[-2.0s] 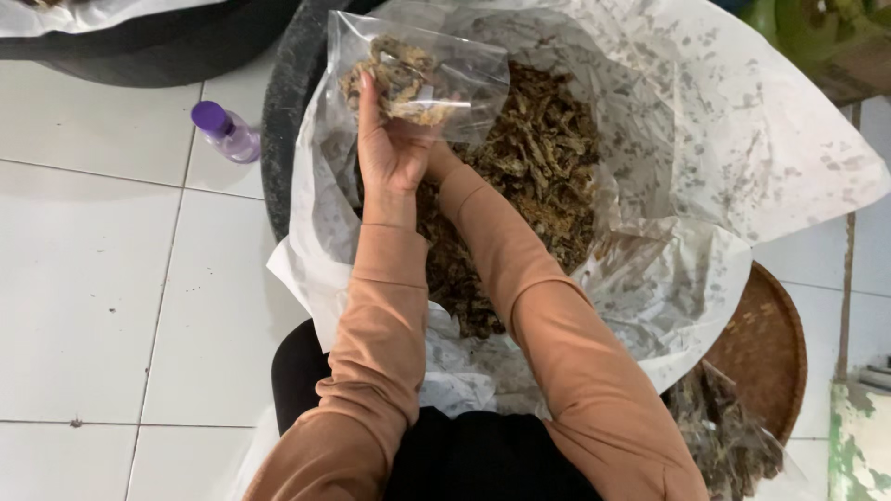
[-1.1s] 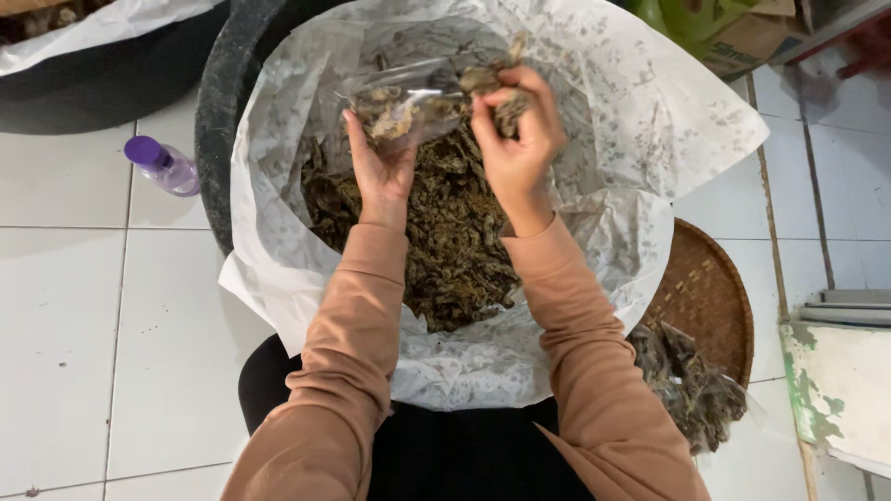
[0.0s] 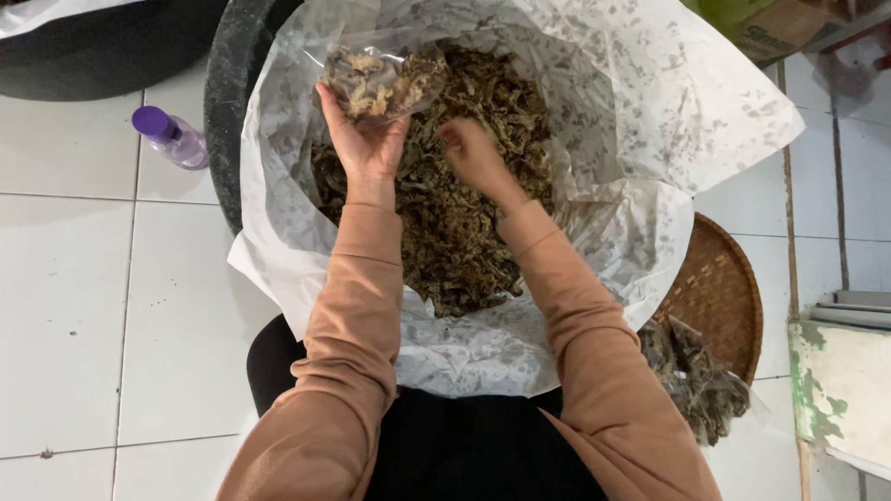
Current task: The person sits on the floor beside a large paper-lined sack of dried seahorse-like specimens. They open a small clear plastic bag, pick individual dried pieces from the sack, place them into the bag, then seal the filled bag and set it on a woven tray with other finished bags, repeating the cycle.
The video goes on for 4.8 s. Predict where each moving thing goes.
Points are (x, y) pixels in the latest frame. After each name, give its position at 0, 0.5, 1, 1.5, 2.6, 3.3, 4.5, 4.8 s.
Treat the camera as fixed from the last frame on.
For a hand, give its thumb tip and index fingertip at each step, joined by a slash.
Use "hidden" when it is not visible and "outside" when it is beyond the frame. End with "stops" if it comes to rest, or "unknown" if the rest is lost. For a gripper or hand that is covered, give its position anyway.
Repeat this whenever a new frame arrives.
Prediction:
small clear plastic bag: (381, 78) (394, 83) (420, 90) (429, 96) (434, 88) (522, 128) (672, 330) (676, 342)
left hand: (316, 87)/(354, 66) (327, 90)/(371, 72) (384, 87)/(415, 74) (390, 87)/(438, 78) (407, 81)/(436, 76) (464, 118)/(501, 119) (212, 250)/(209, 281) (133, 319)/(122, 318)
right hand: (446, 153)/(442, 131) (487, 107)/(491, 90) (488, 100)/(492, 79) (464, 114)/(461, 61) (489, 109)/(492, 72) (636, 124)/(656, 104) (650, 334)/(667, 332) (657, 338)/(666, 339)

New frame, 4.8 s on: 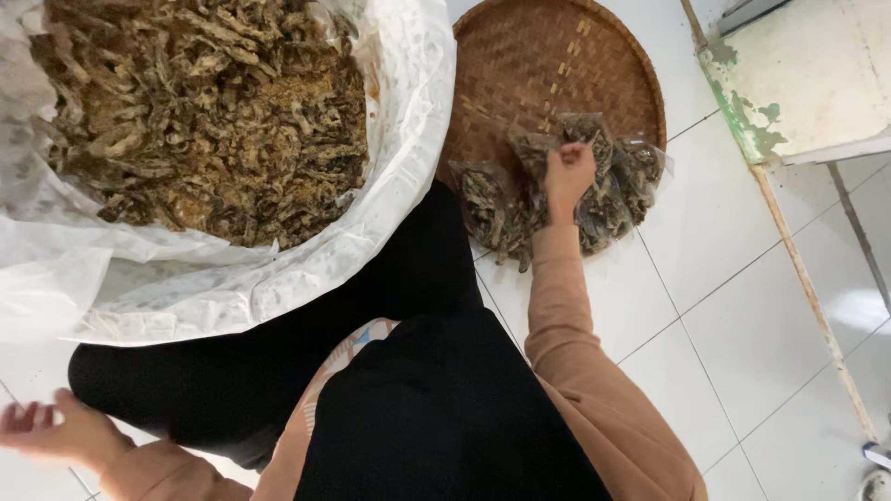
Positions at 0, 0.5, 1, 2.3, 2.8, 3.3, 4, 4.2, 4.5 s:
small clear plastic bag: (560, 146) (555, 164) (547, 169) (538, 165) (538, 165) (538, 165) (538, 165) hidden hidden
small clear plastic bag: hidden hidden hidden (121, 124) (132, 169) (78, 102) (113, 73) (125, 76) (119, 82)
left hand: (31, 399)/(22, 402) (183, 389)/(181, 390) (216, 374)/(214, 370) (207, 169)/(73, 135) (261, 177)/(163, 116) (26, 110)/outside outside/(33, 120) (13, 113)/(51, 111) outside/(42, 113)
right hand: (556, 151)/(564, 148) (548, 191)/(549, 186) (534, 183)/(560, 169) (190, 116)/(130, 117) (233, 146)/(199, 130) (210, 159)/(128, 131) (246, 14)/outside (272, 40)/(262, 30) (294, 83)/(288, 60)

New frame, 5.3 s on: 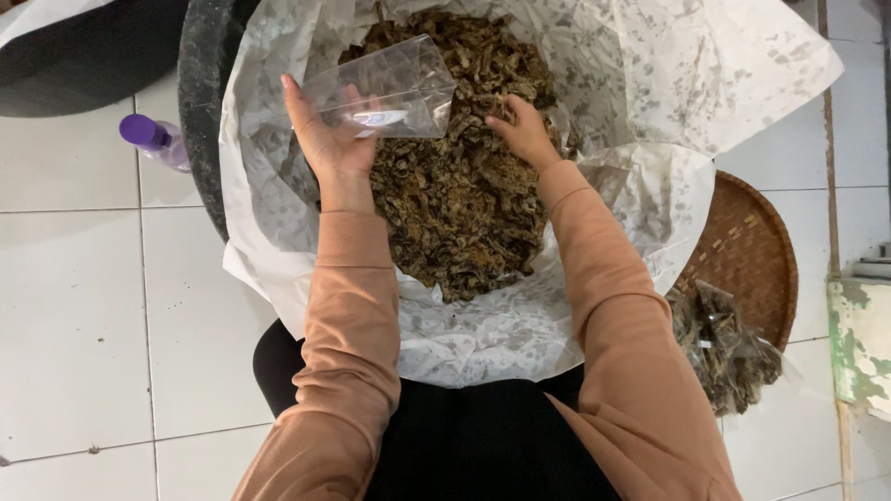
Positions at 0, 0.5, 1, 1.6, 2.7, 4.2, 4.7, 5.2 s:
small clear plastic bag: (379, 92) (385, 93) (389, 94) (395, 95) (411, 96) (392, 83) (382, 78) (402, 84)
left hand: (287, 86)/(307, 79) (290, 86)/(314, 79) (294, 87)/(312, 81) (298, 87)/(313, 82) (330, 92)/(377, 76) (304, 103)/(349, 89) (289, 104)/(332, 76) (313, 102)/(353, 85)
right hand: (484, 118)/(500, 108) (481, 150)/(491, 134) (474, 176)/(468, 146) (461, 192)/(469, 170) (463, 91)/(447, 46) unknown

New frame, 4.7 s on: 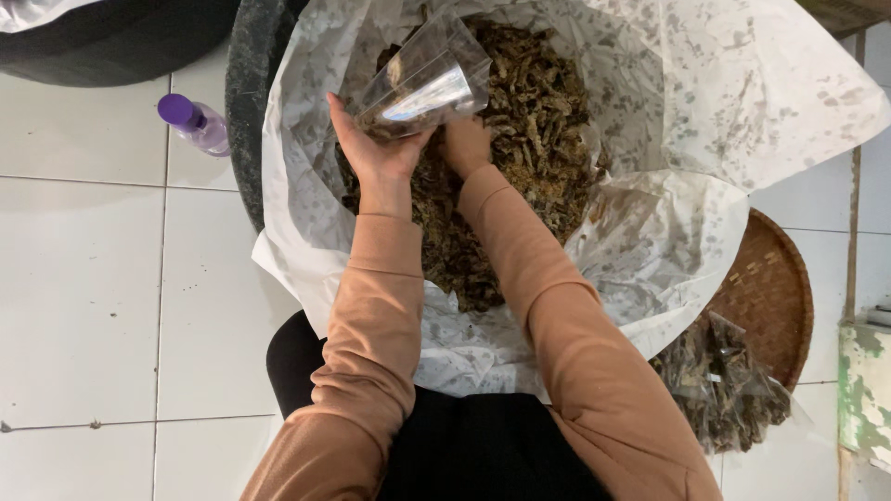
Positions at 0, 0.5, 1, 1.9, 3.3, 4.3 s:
small clear plastic bag: (420, 79) (438, 87) (438, 81) (444, 81) (418, 88) (417, 86)
handful of dried brown pieces: hidden (592, 39) (549, 51) (518, 96) hidden hidden
left hand: (325, 97)/(369, 72) (349, 97)/(389, 83) (349, 94)/(392, 76) (365, 98)/(401, 72) (371, 71)/(396, 62) (347, 93)/(370, 72)
right hand: (444, 141)/(449, 102) (576, 68)/(580, 36) (538, 81)/(538, 31) (517, 115)/(513, 99) (443, 113)/(443, 102) (531, 133)/(538, 92)

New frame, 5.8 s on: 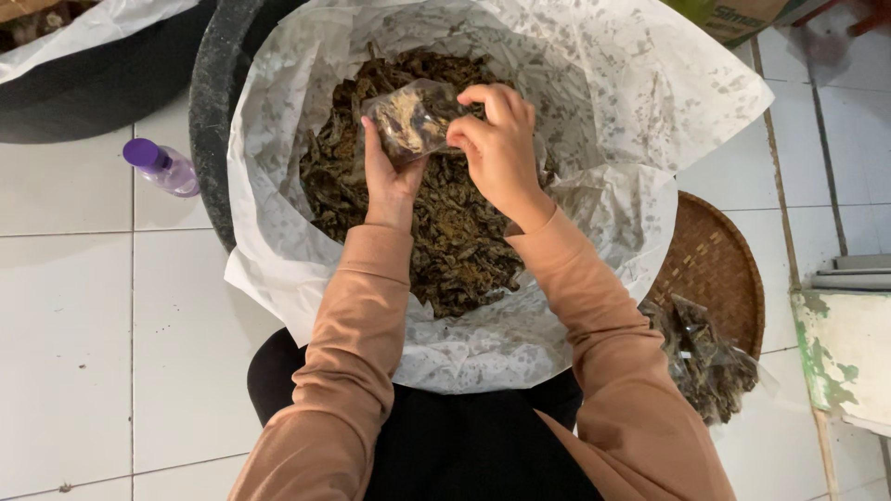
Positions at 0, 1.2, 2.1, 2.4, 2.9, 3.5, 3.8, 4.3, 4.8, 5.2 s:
small clear plastic bag: (414, 120) (427, 92) (385, 119) (412, 121) (590, 170) (658, 325) (669, 325) (688, 339) stops
small clear plastic bag: hidden hidden hidden hidden hidden hidden hidden hidden (368, 187) (526, 215)
left hand: (357, 119)/(392, 105) (390, 106)/(421, 112) (327, 97)/(353, 83) (361, 110)/(382, 95) (575, 167)/(592, 169) (327, 250)/(305, 236) (220, 382)/(215, 371) (201, 374)/(208, 363) (393, 246)/(340, 241) (538, 289)/(467, 232)
right hand: (453, 132)/(457, 131) (492, 32)/(487, 40) (452, 121)/(453, 113) (500, 173)/(507, 160) (616, 213)/(638, 172) (642, 312)/(672, 300) (668, 322)/(691, 319) (666, 229)/(702, 210) (472, 304)/(459, 298) (510, 268)/(514, 254)

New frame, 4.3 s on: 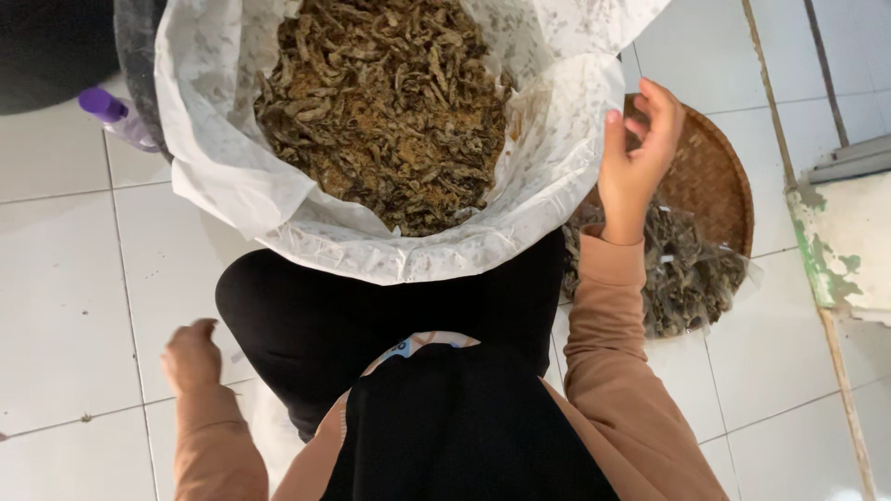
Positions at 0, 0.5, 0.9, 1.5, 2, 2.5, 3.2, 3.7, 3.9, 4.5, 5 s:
small clear plastic bag: hidden (280, 77) (418, 69) (436, 27) outside (322, 60) (360, 63) (358, 65) (363, 62) (379, 58) (361, 44)
handful of dried brown pieces: hidden hidden hidden hidden hidden hidden (467, 4) (423, 7) (424, 19) (414, 14) (384, 25)
left hand: (205, 329)/(211, 320) (312, 132)/(271, 143) (439, 140)/(369, 99) (510, 148)/(476, 54) (440, 17)/outside (241, 61)/(261, 61) (284, 76)/(334, 78) (293, 84)/(334, 68) (297, 88)/(337, 70) (319, 84)/(361, 64) (305, 89)/(342, 60)
right hand: (613, 115)/(643, 86) (388, 172)/(365, 158) (422, 136)/(420, 118) (453, 74)/(438, 35) outside (443, 26)/(464, 10) (474, 47)/outside (438, 48)/outside (446, 62)/outside (390, 14)/outside outside

